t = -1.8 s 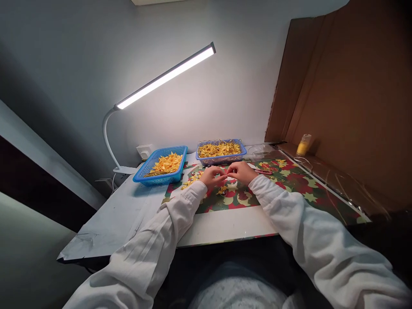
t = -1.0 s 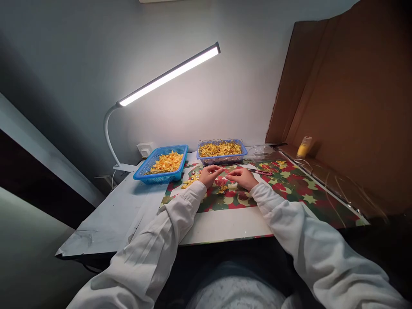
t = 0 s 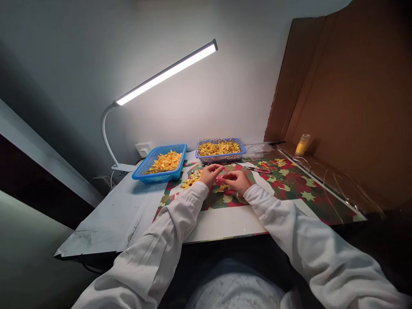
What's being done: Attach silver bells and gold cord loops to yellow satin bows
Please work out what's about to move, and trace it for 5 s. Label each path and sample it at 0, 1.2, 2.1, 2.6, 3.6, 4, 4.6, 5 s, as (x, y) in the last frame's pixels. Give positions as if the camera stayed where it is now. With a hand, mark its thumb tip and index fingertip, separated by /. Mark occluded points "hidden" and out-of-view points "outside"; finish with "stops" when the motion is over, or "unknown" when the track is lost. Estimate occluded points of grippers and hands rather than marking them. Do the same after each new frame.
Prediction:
needle with yellow thread: (223, 171) (220, 163) (211, 155) (212, 155) (214, 152) stops
left hand: (222, 166)/(223, 164) (220, 160)/(220, 157) (208, 151)/(208, 149) (210, 151)/(211, 151) (212, 146)/(215, 150) stops

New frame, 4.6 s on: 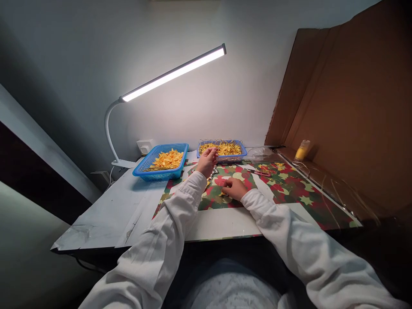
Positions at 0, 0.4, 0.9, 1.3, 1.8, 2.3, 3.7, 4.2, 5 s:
yellow satin bow with bell and gold loop: (223, 194) (223, 194) (223, 194) (223, 194) (223, 194) (223, 194) (223, 194) (223, 194) (224, 161)
pink-handled thread snips: (259, 173) (259, 173) (259, 173) (259, 173) (259, 173) (238, 185) (244, 177) stops
needle with yellow thread: (216, 152) (217, 152) (210, 152) (213, 151) (215, 148) (218, 148) (215, 147) (223, 178) hidden
left hand: (219, 146)/(217, 151) (215, 146)/(217, 149) (209, 146)/(210, 148) (213, 146)/(211, 149) (215, 145)/(214, 147) (218, 144)/(218, 147) (215, 145)/(216, 147) (223, 176)/(224, 180) (223, 155)/(223, 159)
right hand: (220, 186)/(220, 184) (220, 186)/(220, 184) (220, 186)/(221, 184) (221, 184)/(222, 185) (256, 176)/(260, 172) (242, 178)/(240, 181) (245, 176)/(245, 176) (223, 181)/(222, 182) (228, 153)/(228, 150)

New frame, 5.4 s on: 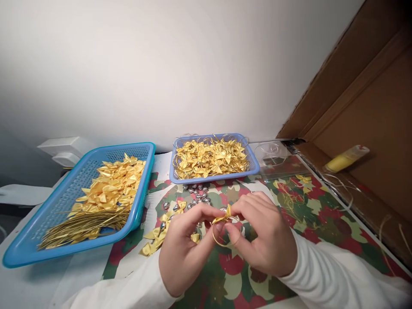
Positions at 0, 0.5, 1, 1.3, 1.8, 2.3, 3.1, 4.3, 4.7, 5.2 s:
yellow satin bow with bell and gold loop: (225, 218) (225, 217) (227, 230) (227, 229) (227, 219) (228, 224) (227, 221) (224, 216) (228, 215) (229, 220)
pink-handled thread snips: (258, 215) (258, 215) (258, 215) (258, 215) (259, 220) (246, 224) (249, 221) (253, 210) (252, 215) (248, 221)
left hand: (221, 224)/(225, 220) (222, 223)/(221, 223) (231, 231)/(219, 223) (228, 227)/(223, 221) (228, 225)/(229, 200) (225, 227)/(230, 203) (229, 227)/(229, 206) (223, 222)/(221, 206) (223, 229)/(233, 228) (223, 235)/(238, 233)
right hand: (231, 223)/(233, 224) (234, 217)/(239, 229) (237, 219)/(241, 224) (262, 224)/(263, 214) (260, 224)/(263, 224) (248, 229)/(249, 229) (251, 226)/(253, 222) (254, 217)/(254, 211) (253, 219)/(255, 221) (250, 223)/(255, 230)

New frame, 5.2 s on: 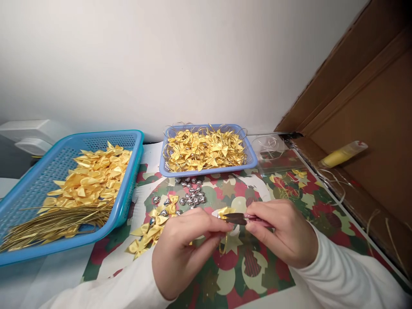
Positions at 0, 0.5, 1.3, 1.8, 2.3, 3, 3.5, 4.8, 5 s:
yellow satin bow with bell and gold loop: (225, 217) (210, 200) hidden hidden hidden hidden hidden hidden hidden
pink-handled thread snips: (245, 219) (257, 198) (254, 229) (262, 215) stops
needle with yellow thread: hidden hidden (210, 224) (214, 232) (219, 240) (211, 253) (214, 255) (211, 265) (212, 265)
left hand: (218, 234)/(234, 233) (211, 203)/(208, 200) (185, 135)/(189, 130) (172, 242)/(181, 235) (215, 266)/(221, 249) (211, 266)/(205, 277) (210, 263)/(213, 253) (206, 269)/(205, 283) (206, 271)/(205, 289)
right hand: (248, 221)/(252, 227) (255, 204)/(265, 214) (255, 231)/(256, 233) (228, 234)/(231, 232) (222, 247)/(224, 255) (219, 260)/(221, 267) (224, 276)/(223, 281) (209, 277)/(220, 278) (215, 274)/(221, 275)

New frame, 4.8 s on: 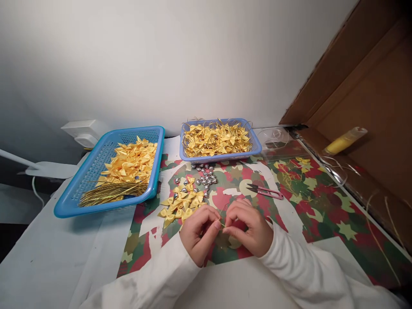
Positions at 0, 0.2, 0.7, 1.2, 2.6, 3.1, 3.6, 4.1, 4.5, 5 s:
left hand: (219, 221)/(219, 232) (220, 222)/(219, 235) (220, 226)/(219, 240) (222, 229)/(219, 245) (211, 214)/(211, 228) (214, 217)/(216, 226) (213, 215)/(214, 216) stops
right hand: (222, 226)/(230, 230) (226, 224)/(231, 227) (229, 224)/(230, 229) (228, 222)/(228, 227) (232, 231)/(234, 231) (217, 241)/(222, 225) (221, 238)/(221, 230) (218, 247)/(216, 228) (220, 233)/(223, 226) (223, 227)/(225, 228)

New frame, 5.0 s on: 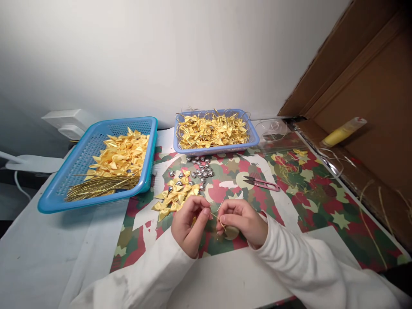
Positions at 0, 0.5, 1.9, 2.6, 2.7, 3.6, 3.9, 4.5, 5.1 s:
needle with yellow thread: (216, 218) (216, 217) (219, 208) (219, 212) (219, 213) (217, 215) (216, 215) (216, 214) (224, 215)
left hand: (209, 208)/(209, 210) (208, 207)/(208, 208) (219, 224)/(223, 224) (211, 217)/(220, 208) (212, 216)/(219, 216) (207, 209)/(207, 220) (206, 210)/(205, 219) (202, 205)/(202, 218) (212, 219)/(211, 230)
right hand: (218, 220)/(220, 221) (221, 215)/(216, 220) (218, 214)/(220, 221) (218, 214)/(220, 222) (218, 216)/(221, 224) (221, 221)/(222, 227) (221, 221)/(223, 227) (222, 219)/(225, 226) (238, 206)/(236, 215)

